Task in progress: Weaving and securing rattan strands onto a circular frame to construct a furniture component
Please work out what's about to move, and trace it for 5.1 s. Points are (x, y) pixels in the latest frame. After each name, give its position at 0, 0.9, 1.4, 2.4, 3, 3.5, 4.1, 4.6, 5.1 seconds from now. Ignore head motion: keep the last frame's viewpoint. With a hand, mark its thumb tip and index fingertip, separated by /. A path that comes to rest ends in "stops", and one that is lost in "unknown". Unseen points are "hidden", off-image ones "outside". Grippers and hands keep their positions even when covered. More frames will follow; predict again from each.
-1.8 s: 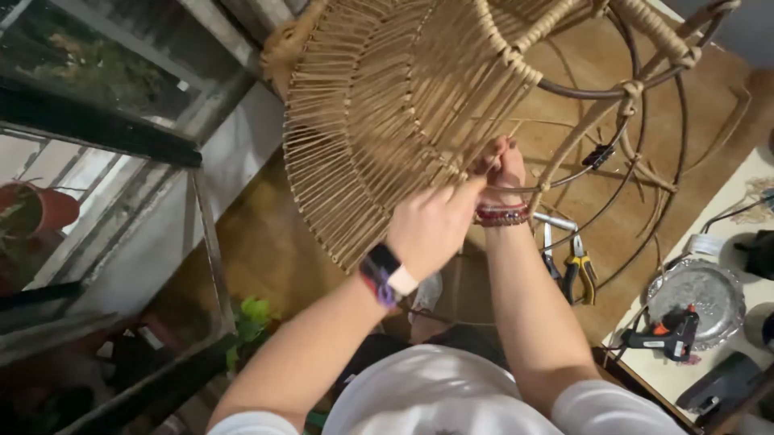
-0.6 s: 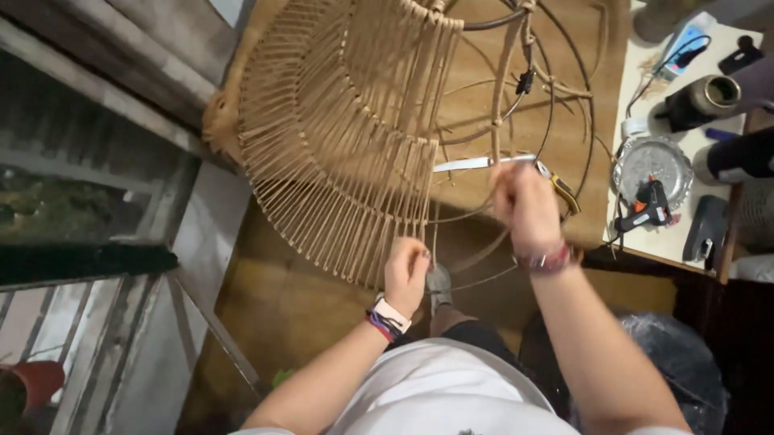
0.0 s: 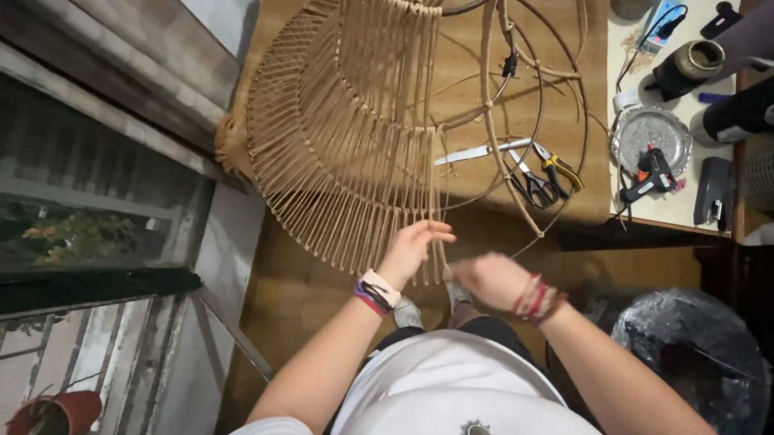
long tan rattan strand: (445, 263) (454, 270) (472, 223) (446, 263) (434, 242) (431, 234) (443, 131) (434, 65) outside
left hand: (427, 234)/(448, 228) (437, 229)/(452, 235) (446, 250)/(425, 238) (433, 233)/(448, 241) (435, 250)/(429, 222) (435, 246)/(413, 198) (462, 180)/(436, 153) (463, 109)/(454, 129) outside
right hand: (460, 280)/(463, 286) (481, 282)/(491, 284) (494, 220)/(466, 200) (476, 268)/(471, 269) (484, 224)/(466, 216) (470, 227)/(460, 240) (461, 122)/(453, 120) (436, 70)/(433, 67) (452, 18)/(438, 9)

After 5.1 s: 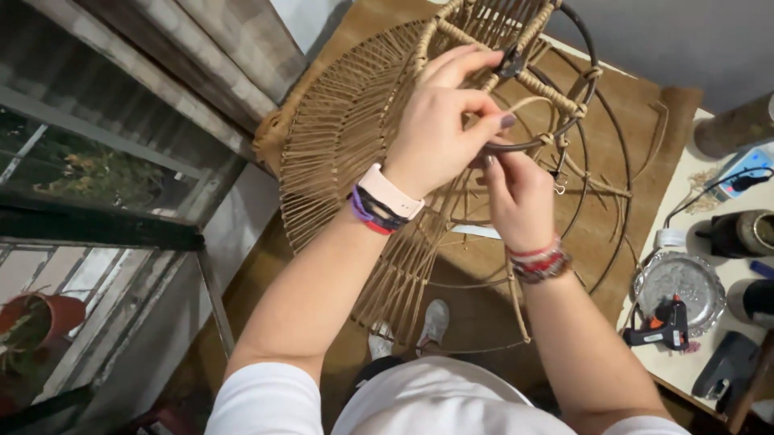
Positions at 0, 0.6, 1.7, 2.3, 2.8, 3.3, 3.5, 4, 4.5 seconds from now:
long tan rattan strand: (530, 101) (496, 190) (468, 370) (435, 339) (440, 367) (432, 333) (431, 337) (424, 341) (397, 325)
left hand: (510, 117)/(495, 129) (448, 286)/(437, 290) (432, 305)/(429, 289) (436, 295)/(457, 306) (437, 305)/(425, 293) (422, 282)/(407, 263) (422, 286)/(440, 300) (422, 298)/(414, 276) (418, 289)/(425, 280)
right hand: (491, 157)/(483, 140) (544, 158)/(505, 167) (513, 340)/(470, 292) (448, 346)/(450, 351) (450, 321)/(432, 292) (491, 309)/(473, 270) (460, 355)/(461, 358) (449, 345)/(446, 287) (463, 364)/(442, 288)

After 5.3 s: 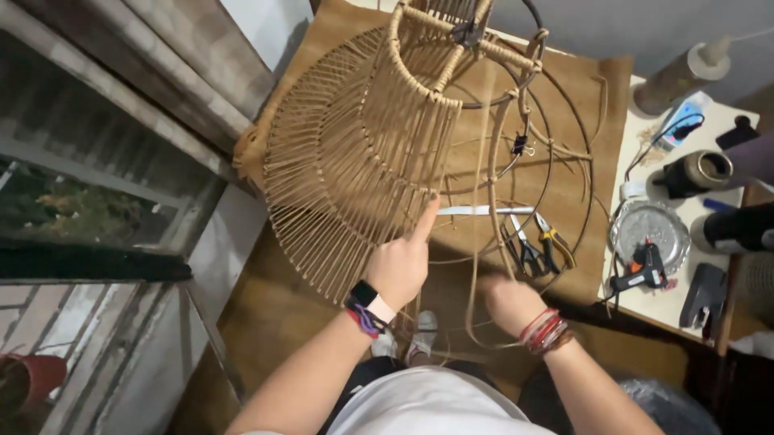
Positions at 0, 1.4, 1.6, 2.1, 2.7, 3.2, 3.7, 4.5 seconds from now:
long tan rattan strand: (474, 272) (473, 148) (501, 61) (584, 88) (462, 245) (445, 220) (452, 272) (469, 262)
left hand: (420, 246)/(436, 198) (471, 171)/(479, 121) (431, 198)/(440, 150) (443, 168)/(451, 179) (448, 214)/(432, 222) (441, 214)/(433, 238) (444, 217)/(448, 247) (466, 195)/(461, 216)
right hand: (491, 295)/(490, 294) (491, 64)/(465, 56) (491, 117)/(467, 127) (585, 141)/(555, 147) (508, 220)/(477, 220) (468, 241)/(454, 230) (468, 102)/(459, 95) (479, 176)/(480, 179)

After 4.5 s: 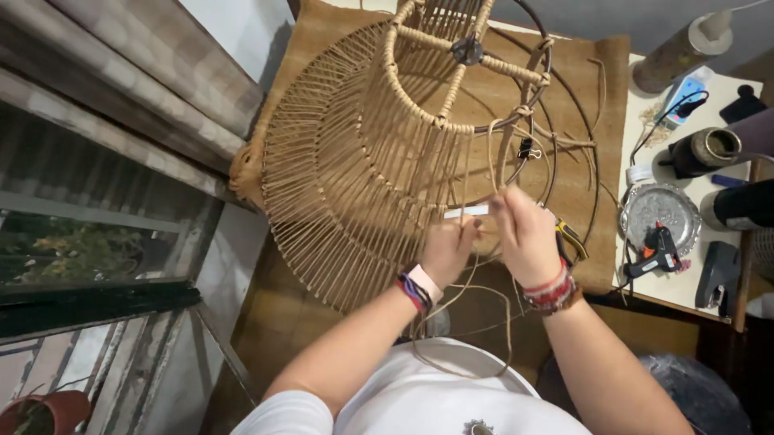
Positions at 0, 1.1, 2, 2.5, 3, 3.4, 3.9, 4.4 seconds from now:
long tan rattan strand: (490, 290) (482, 247) (477, 268) (483, 269) (461, 270) (465, 266) (462, 278) (456, 262)
left hand: (480, 219)/(475, 239) (471, 266)/(455, 269) (472, 248)/(484, 249) (461, 238)/(477, 259) (457, 234)/(451, 256) (457, 228)/(468, 245) (457, 232)/(452, 264) (458, 227)/(454, 254)
right hand: (494, 204)/(494, 206) (467, 168)/(462, 168) (473, 296)/(476, 300) (477, 292)/(483, 294) (480, 283)/(486, 289) (474, 277)/(481, 281) (469, 287)/(480, 291) (469, 272)/(477, 276)

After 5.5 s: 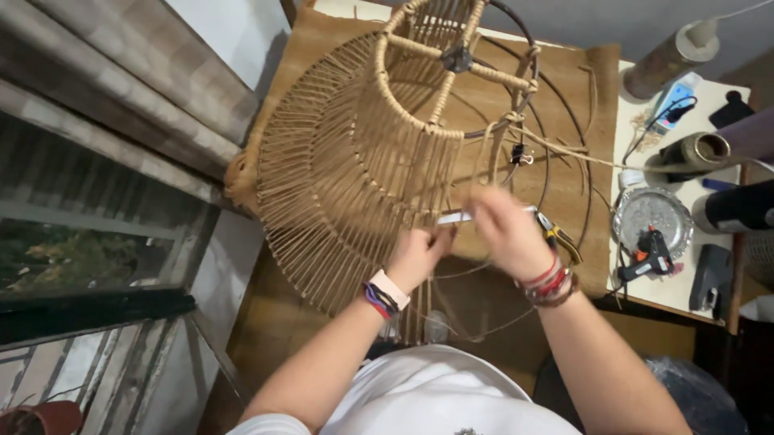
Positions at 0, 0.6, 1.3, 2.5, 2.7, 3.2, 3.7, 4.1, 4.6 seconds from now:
long tan rattan strand: (484, 169) (484, 133) (463, 260) (444, 204) (480, 270) (505, 292) (463, 307) (474, 314) (454, 270)
left hand: (446, 236)/(445, 251) (450, 226)/(457, 238) (438, 233)/(448, 233) (446, 214)/(466, 229) (450, 204)/(461, 212) (451, 255)/(471, 246) (443, 278)/(468, 287) (450, 301)/(440, 302) (452, 305)/(457, 321)
right hand: (475, 208)/(464, 204) (471, 164)/(461, 159) (454, 220)/(473, 231) (450, 204)/(455, 202) (447, 202)/(459, 204) (490, 268)/(483, 266) (484, 328)/(477, 320) (521, 280)/(499, 279) (453, 254)/(456, 242)

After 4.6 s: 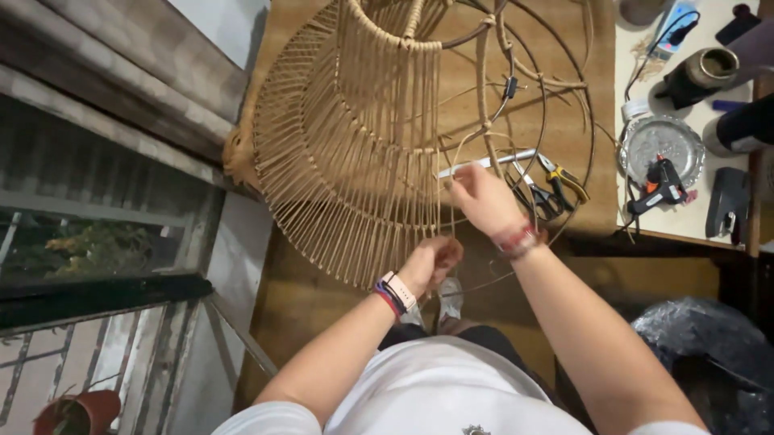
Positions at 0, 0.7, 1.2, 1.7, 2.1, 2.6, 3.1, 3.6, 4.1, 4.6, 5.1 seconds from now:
long tan rattan strand: (452, 205) (492, 321) (478, 239) (480, 231) (482, 240) (479, 234) (479, 239) (498, 264) (432, 270) (441, 215) (440, 228)
left hand: (454, 240)/(461, 256) (454, 248)/(439, 254) (455, 246)/(440, 256) (452, 245)/(437, 261) (464, 250)/(447, 259) (455, 248)/(439, 261) (454, 244)/(442, 258) (454, 240)/(453, 258) (432, 234)/(456, 237) (440, 240)/(453, 236) (440, 232)/(443, 223)
right hand: (449, 187)/(452, 177) (469, 213)/(444, 212) (497, 187)/(485, 186) (507, 169)/(484, 166) (480, 200)/(461, 205) (498, 178)/(475, 165) (495, 178)/(479, 182) (450, 161)/(452, 152) (443, 280)/(446, 285) (465, 225)/(462, 237) (498, 263)/(485, 260)

